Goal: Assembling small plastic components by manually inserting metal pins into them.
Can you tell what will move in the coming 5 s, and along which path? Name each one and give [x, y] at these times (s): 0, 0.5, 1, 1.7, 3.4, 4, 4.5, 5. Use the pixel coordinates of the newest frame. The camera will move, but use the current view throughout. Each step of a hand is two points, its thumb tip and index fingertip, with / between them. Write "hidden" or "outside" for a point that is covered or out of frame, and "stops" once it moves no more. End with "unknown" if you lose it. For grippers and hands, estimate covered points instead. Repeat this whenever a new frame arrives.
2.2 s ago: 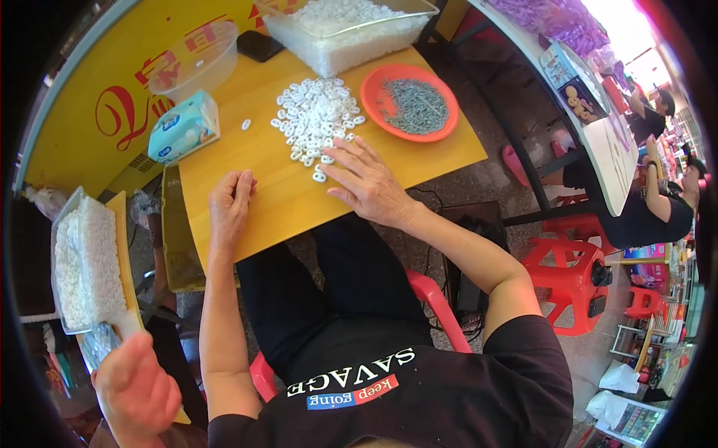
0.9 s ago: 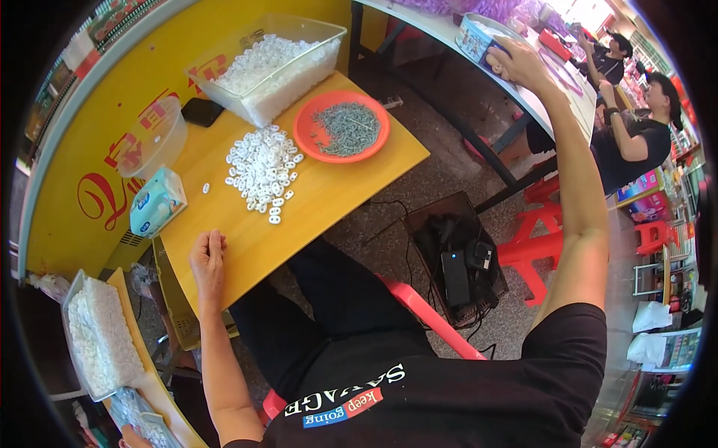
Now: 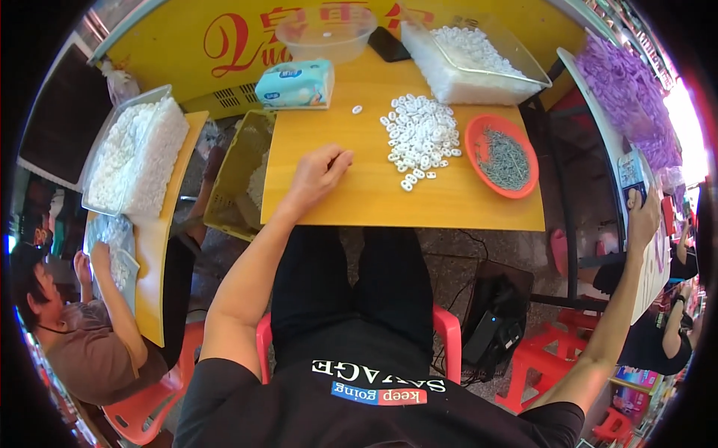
right hand: [641, 192]/[653, 183] [470, 163]/[464, 142] [446, 146]/[438, 124] [467, 180]/[462, 163] [392, 138]/[394, 136] [386, 132]/[390, 132] [407, 191]/[411, 164] [383, 162]/[392, 133]

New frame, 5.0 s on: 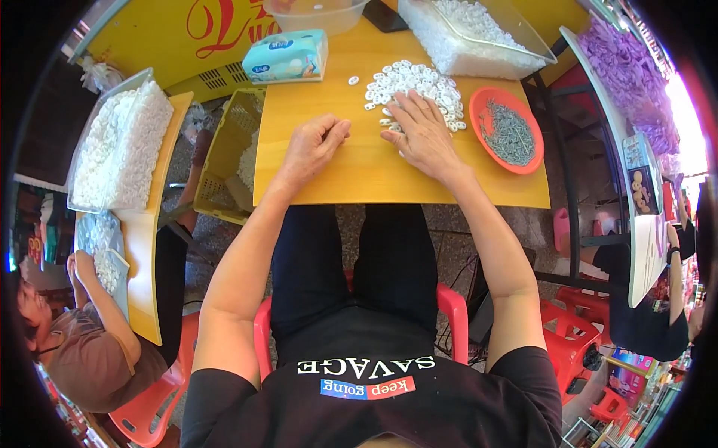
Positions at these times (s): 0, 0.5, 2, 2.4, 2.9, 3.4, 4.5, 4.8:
round blue cookie tin of white parts: [639, 174] [639, 174] [645, 173] [644, 170] [656, 138] [307, 116] [281, 157] [295, 145]
pile of white plastic pieces: [415, 95] [452, 83] stops
left hand: [347, 124]/[340, 134] [355, 120]/[354, 115] [360, 121]/[358, 119] [359, 118]/[360, 109] [404, 134]/[408, 119] [439, 165]/[440, 151] [454, 141]/[451, 133] [455, 147]/[454, 140]
right hand: [384, 133]/[393, 104] [442, 137]/[442, 128] [639, 189]/[651, 191] [634, 177]/[650, 183] [637, 174]/[660, 178] [372, 163]/[381, 134] [345, 178]/[340, 152] [379, 181]/[387, 151]

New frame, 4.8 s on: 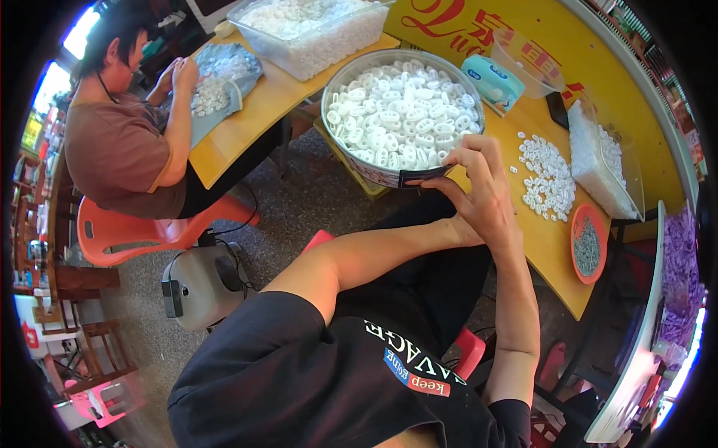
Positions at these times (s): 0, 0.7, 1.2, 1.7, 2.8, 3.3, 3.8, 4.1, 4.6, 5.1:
round blue cookie tin of white parts: [402, 115] [401, 140] [413, 167] [416, 174] [464, 170] [645, 354] [631, 396] [636, 388] [628, 396] [628, 396]
small white plastic insert: [514, 169] [514, 169] [514, 169] [514, 169] [514, 169] [514, 169] [514, 169] [514, 169] [461, 152] [471, 157]
left hand: [511, 223]/[513, 217] [507, 216]/[511, 207] [507, 220]/[506, 215] [510, 223]/[508, 214] [443, 230]/[456, 208] [438, 201]/[439, 199] [435, 191]/[436, 193] [445, 166]/[448, 166] [463, 153]/[463, 147] [469, 159]/[472, 159]
right hand: [435, 181]/[452, 158] [429, 214]/[449, 190] [435, 230]/[453, 209] [435, 235]/[453, 214] [449, 257]/[484, 251] [624, 382]/[636, 393] [619, 405]/[619, 420] [625, 387]/[631, 389] [481, 236]/[485, 231] [467, 171]/[470, 171]

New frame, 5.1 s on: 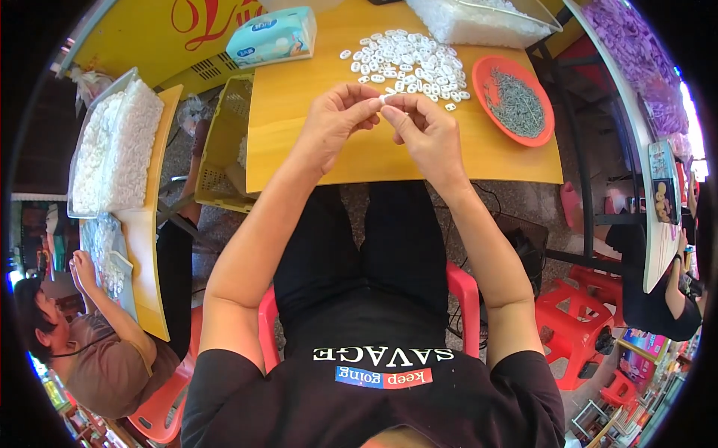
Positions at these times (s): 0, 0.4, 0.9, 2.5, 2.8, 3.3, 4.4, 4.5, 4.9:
small white plastic insert: [384, 99] [376, 103] [382, 106] [368, 111] [368, 112] [368, 113] [382, 108] stops
small metal pin: hidden hidden hidden hidden hidden [506, 84] [389, 108] [388, 107] [383, 108]
left hand: [378, 100]/[379, 97] [373, 108]/[373, 101] [377, 108]/[379, 104] [360, 114]/[361, 107] [359, 115]/[360, 107] [359, 115]/[361, 108] [377, 108]/[380, 109] stops
right hand: [387, 114]/[389, 110] [382, 109]/[387, 104] [428, 106]/[429, 101] [496, 102]/[499, 102] [492, 99]/[498, 99] [508, 88]/[512, 89] [394, 98]/[390, 101] [393, 98]/[389, 100] [386, 101]/[386, 103]

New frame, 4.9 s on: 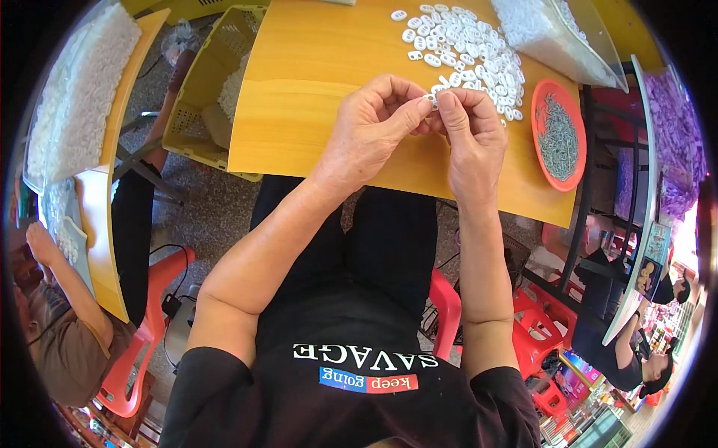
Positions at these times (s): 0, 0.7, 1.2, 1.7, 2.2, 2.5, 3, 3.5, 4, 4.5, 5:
white oval plastic shell: [432, 59] [432, 59] [432, 59] [432, 59] [432, 60] [435, 59] [445, 81] [434, 84] [444, 86] [441, 80] [434, 84]
right hand: [445, 98]/[440, 97] [444, 101]/[449, 100] [441, 103]/[446, 104] [442, 109]/[452, 113] [445, 60]/[446, 53] [437, 62]/[437, 51] [456, 84]/[444, 71] [445, 88]/[444, 80] [452, 93]/[449, 78] [451, 88]/[446, 75] [443, 94]/[444, 80]

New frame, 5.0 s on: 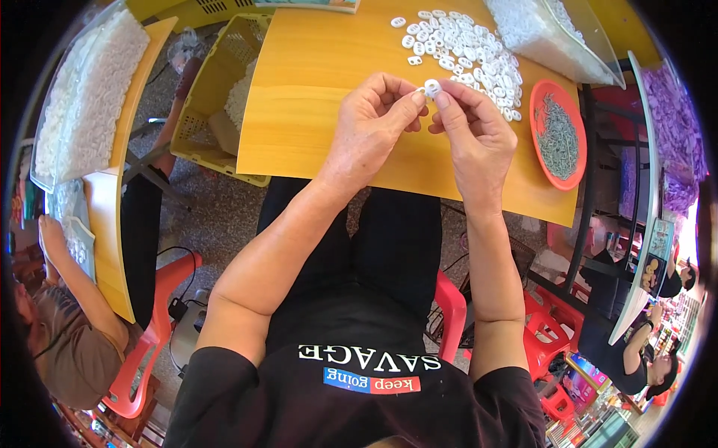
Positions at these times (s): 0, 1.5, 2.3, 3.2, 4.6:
white oval plastic shell: [432, 87] [428, 102] [219, 47] hidden hidden
small white plastic insert: hidden hidden hidden [424, 105] [414, 154]
left hand: [421, 94]/[416, 98] [421, 103]/[450, 99] [234, 48]/[225, 30] [384, 99]/[391, 82] [409, 154]/[416, 152]
right hand: [441, 96]/[441, 83] [448, 112]/[450, 69] [493, 104]/[484, 87] [446, 116]/[449, 109] [447, 171]/[438, 164]

